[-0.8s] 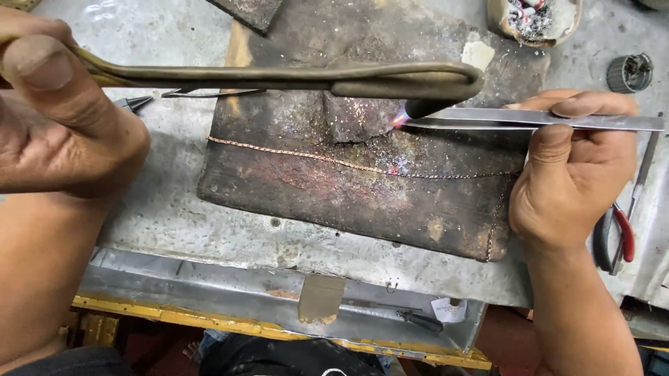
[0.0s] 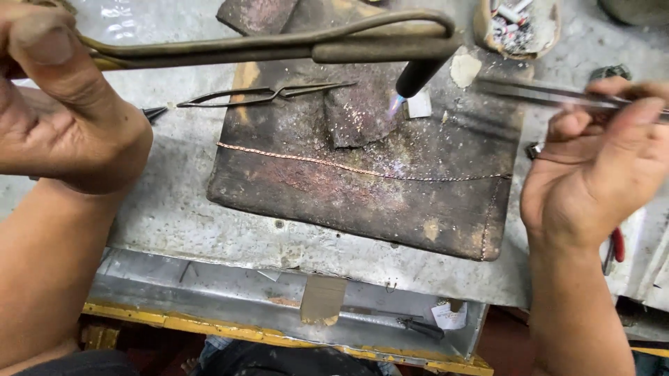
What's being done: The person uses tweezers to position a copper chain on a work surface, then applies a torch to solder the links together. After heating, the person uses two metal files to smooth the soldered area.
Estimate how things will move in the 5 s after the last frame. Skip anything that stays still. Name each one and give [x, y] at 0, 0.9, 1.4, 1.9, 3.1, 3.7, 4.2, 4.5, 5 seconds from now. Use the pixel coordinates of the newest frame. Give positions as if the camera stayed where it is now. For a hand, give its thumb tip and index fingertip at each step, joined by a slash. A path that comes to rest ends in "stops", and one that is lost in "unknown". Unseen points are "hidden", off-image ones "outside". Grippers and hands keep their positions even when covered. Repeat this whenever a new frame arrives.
long steel tweezers: [585, 99] [632, 91] [510, 238] outside [284, 352] [287, 355] [287, 355] [285, 354] [288, 347]
metal file with dark handle: [399, 321] [399, 321] [399, 321] hidden [383, 344] [403, 322] [345, 337] [336, 331] [339, 337]
left hand: [35, 30]/[67, 36] outside [201, 254]/[228, 240] outside [273, 374]/[280, 361] [284, 366]/[293, 362] [278, 371]/[295, 358] [277, 371]/[292, 354] [280, 362]/[297, 347]
right hand: [640, 104]/[630, 95] outside [568, 326]/[587, 330] [327, 368]/outside [383, 340]/[378, 328] [389, 347]/[391, 332] [343, 370]/[345, 358] [335, 359]/[330, 357] [341, 368]/[335, 361]

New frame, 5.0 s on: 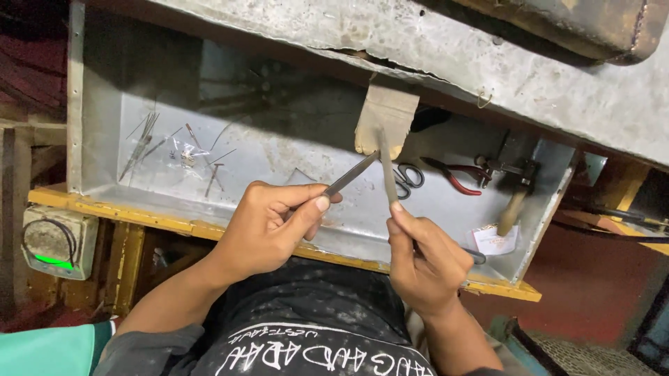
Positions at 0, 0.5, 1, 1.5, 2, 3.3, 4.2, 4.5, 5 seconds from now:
metal file with dark handle: [391, 193] [382, 178] [396, 197] [380, 185] [392, 203] [388, 190] [395, 194] [395, 199] [391, 199]
left hand: [325, 202]/[344, 190] [321, 199]/[342, 189] [322, 202]/[340, 195] [316, 195]/[330, 186] [309, 188]/[323, 169] [323, 186]/[322, 197] [322, 190]/[320, 195] [322, 189]/[323, 199] [326, 187]/[315, 187]
right hand: [396, 216]/[391, 206] [384, 199]/[378, 190] [399, 224]/[404, 210] [385, 215]/[388, 201] [395, 229]/[401, 217] [392, 212]/[394, 205] [399, 223]/[403, 211] [398, 225]/[402, 214] [394, 222]/[392, 212]

